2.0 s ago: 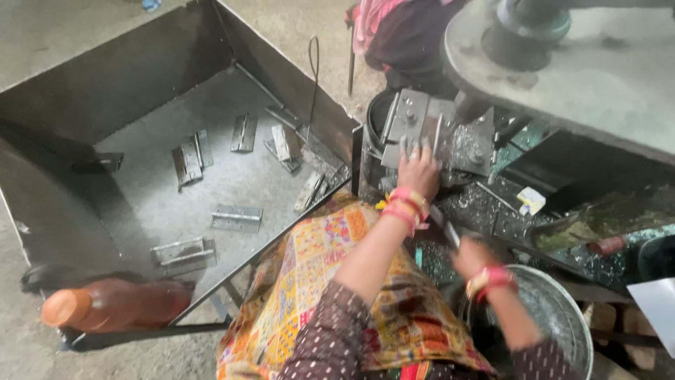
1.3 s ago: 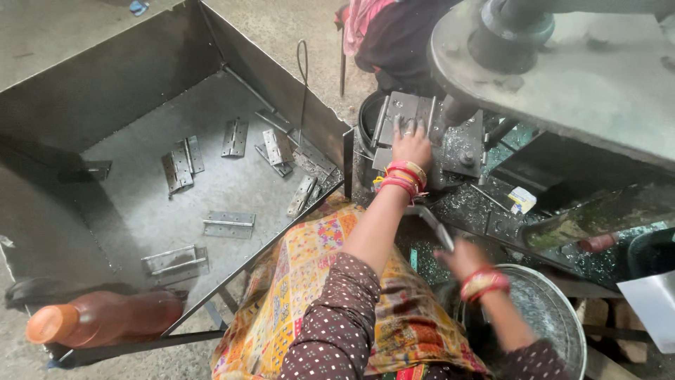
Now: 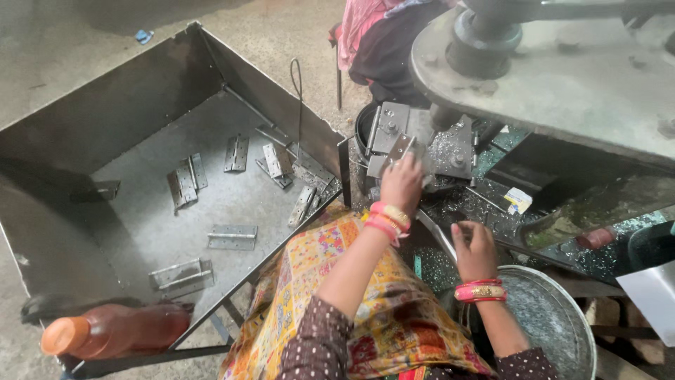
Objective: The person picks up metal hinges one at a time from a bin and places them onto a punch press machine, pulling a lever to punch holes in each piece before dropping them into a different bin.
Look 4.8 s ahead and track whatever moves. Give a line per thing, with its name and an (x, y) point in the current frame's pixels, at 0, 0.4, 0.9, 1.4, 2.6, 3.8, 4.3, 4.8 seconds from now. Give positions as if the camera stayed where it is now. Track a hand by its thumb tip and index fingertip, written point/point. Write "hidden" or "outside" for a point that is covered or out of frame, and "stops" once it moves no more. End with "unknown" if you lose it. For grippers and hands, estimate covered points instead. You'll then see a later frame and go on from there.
metal hinge: (402, 154) (419, 161) (422, 156) (420, 143) (424, 122) stops
metal hinge: (231, 236) (231, 236) (231, 236) (231, 236) (231, 236) (233, 227) (233, 229) (254, 244)
left hand: (415, 172)/(413, 160) (424, 186)/(417, 169) (422, 183)/(417, 168) (424, 173)/(416, 162) (373, 177)/(373, 159) (243, 228)/(234, 220) (239, 219)/(235, 208) (252, 230)/(259, 222)
right hand: (455, 227)/(462, 227) (448, 231)/(458, 230) (434, 262)/(453, 253) (435, 266)/(453, 261) (445, 257)/(464, 257) stops

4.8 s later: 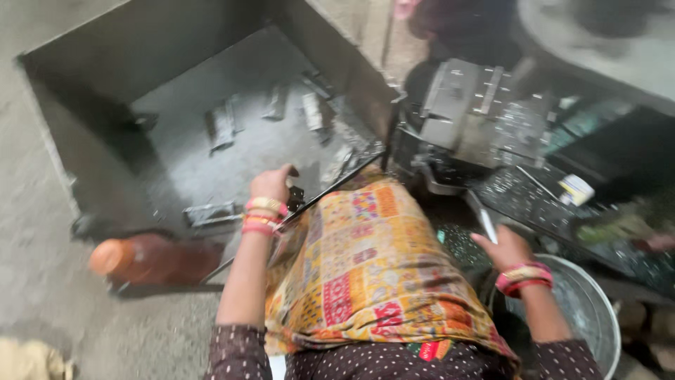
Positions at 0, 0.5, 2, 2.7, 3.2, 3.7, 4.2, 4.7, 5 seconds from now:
metal press lever: (483, 220) (476, 222) (472, 225) (470, 224) (469, 233) (470, 231) (469, 233) (488, 223) (487, 224)
metal hinge: (292, 194) (452, 130) (484, 129) (485, 126) (482, 125) (485, 106) (489, 93) (484, 159) (477, 164)
left hand: (286, 181)/(294, 173) (432, 143)/(435, 122) (472, 170)/(470, 157) (469, 164)/(468, 149) (470, 155)/(469, 135) (474, 139)/(473, 127) (475, 124)/(474, 118) (465, 188)/(468, 169) (482, 170)/(476, 166)
right hand: (474, 237)/(493, 241) (467, 238)/(485, 242) (464, 244)/(481, 246) (463, 247)/(480, 246) (461, 249)/(478, 250) (464, 246)/(480, 246) (462, 252)/(476, 253) (503, 211)/(517, 208) (509, 213)/(522, 211)

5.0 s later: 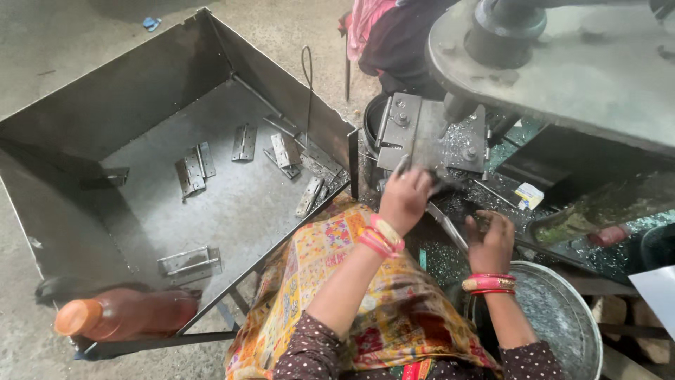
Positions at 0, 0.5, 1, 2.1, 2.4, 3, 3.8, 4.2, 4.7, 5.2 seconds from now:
metal press lever: (451, 231) (453, 230) (452, 231) (444, 232) (447, 230) (448, 217) (442, 238) (449, 233) (465, 225) (468, 226)
metal hinge: (424, 177) (398, 152) (422, 147) (432, 148) (431, 148) (431, 136) (432, 122) (436, 116) (436, 113) (436, 110)
left hand: (433, 182)/(428, 179) (427, 170)/(413, 156) (432, 168)/(423, 160) (430, 172)/(425, 159) (426, 178)/(422, 164) (429, 165)/(423, 153) (433, 156)/(430, 146) (433, 144)/(431, 134) (300, 191)/(293, 180) (229, 231)/(214, 223)
right hand: (469, 219)/(481, 215) (467, 221)/(479, 213) (466, 224)/(478, 217) (439, 248)/(467, 230) (440, 253)/(461, 243) (447, 244)/(465, 239) (438, 257)/(454, 254) (443, 253)/(461, 251) (457, 246)/(479, 253) (462, 248)/(484, 255)

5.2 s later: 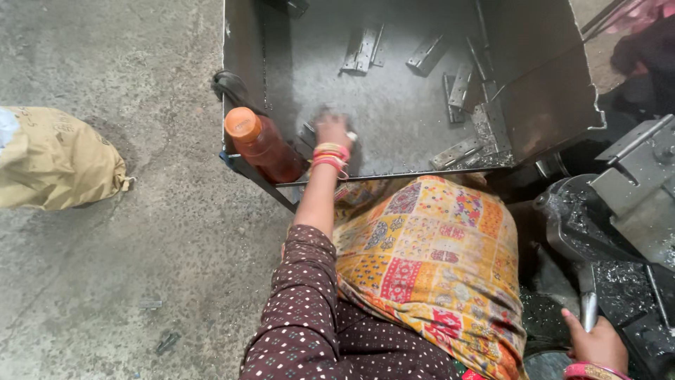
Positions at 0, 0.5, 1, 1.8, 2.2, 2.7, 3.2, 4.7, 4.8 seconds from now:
metal press lever: (589, 299) (576, 296) (583, 294) (581, 285) (564, 284) (571, 283) (567, 279) (582, 288) (578, 285)
metal hinge: (323, 129) (394, 136) (401, 153) (673, 233) (670, 217) (674, 205) outside (663, 252) (665, 239)
left hand: (351, 136)/(344, 119) (388, 144)/(392, 119) (389, 155)/(389, 153) (617, 254)/(615, 214) (629, 239)/(624, 213) (630, 225)/(631, 202) (630, 216)/(631, 201) (618, 250)/(629, 243) (643, 244)/(656, 238)
right hand: (564, 311)/(580, 333) (553, 306)/(568, 324) (560, 299)/(567, 316) (564, 297)/(574, 314) (543, 296)/(559, 309) (547, 299)/(566, 310) (540, 296)/(566, 306) (569, 295)/(589, 306) (565, 296)/(582, 306)

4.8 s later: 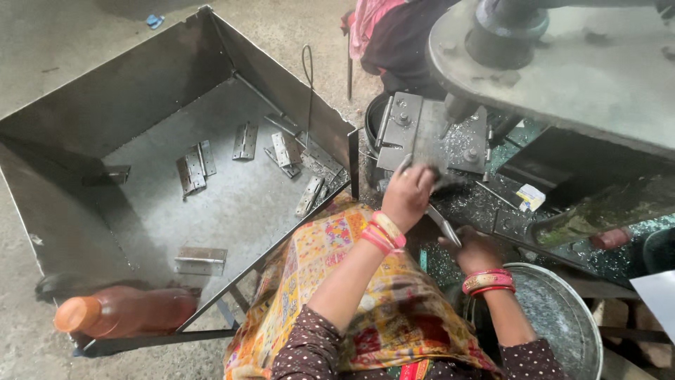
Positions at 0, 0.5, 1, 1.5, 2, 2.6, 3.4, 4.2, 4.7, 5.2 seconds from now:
metal press lever: (444, 226) (446, 226) (441, 239) (445, 230) (445, 224) (444, 242) (462, 232) (461, 234) (450, 237) (450, 237)
metal hinge: (426, 173) (409, 151) (428, 147) (429, 137) (432, 123) (436, 111) (439, 116) stops
metal hinge: (200, 261) (200, 261) (200, 261) (200, 261) (200, 261) (200, 261) (185, 254) (210, 232) (245, 228) (416, 155)
left hand: (430, 180)/(430, 172) (418, 171)/(402, 154) (438, 170)/(425, 152) (429, 161)/(424, 149) (432, 155)/(428, 145) (432, 143)/(430, 137) (219, 239)/(179, 230) (226, 225)/(216, 221) (245, 226)/(250, 215) (409, 164)/(397, 144)
right hand: (440, 241)/(459, 238) (441, 241)/(460, 236) (437, 255)/(456, 253) (440, 253)/(455, 250) (438, 250)/(458, 247) (439, 258)/(456, 262) (456, 253)/(478, 262) (452, 254)/(473, 261) (445, 255)/(462, 258) (444, 254)/(460, 256)

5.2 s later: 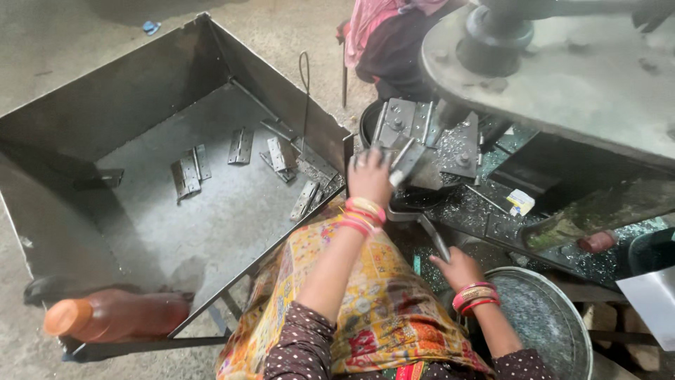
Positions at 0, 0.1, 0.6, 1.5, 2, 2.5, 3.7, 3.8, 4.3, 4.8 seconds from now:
metal hinge: (403, 159) (413, 162) (426, 155) (420, 141) (422, 128) (426, 134) (438, 193) (428, 186) (414, 157) (432, 152)
left hand: (396, 168)/(385, 149) (412, 181)/(399, 160) (432, 181)/(421, 166) (423, 172)/(419, 158) (425, 164)/(422, 159) (425, 163)/(424, 154) (424, 204)/(424, 195) (430, 192)/(422, 180) (423, 177)/(402, 157) (431, 178)/(422, 159)
right hand: (432, 258)/(448, 261) (431, 259)/(448, 261) (433, 253)/(455, 253) (433, 269)/(449, 269) (431, 261)/(450, 259) (429, 267)/(445, 268) (458, 230)/(471, 228) (456, 230)/(469, 229) (456, 232)/(464, 232) (435, 253)/(457, 241)

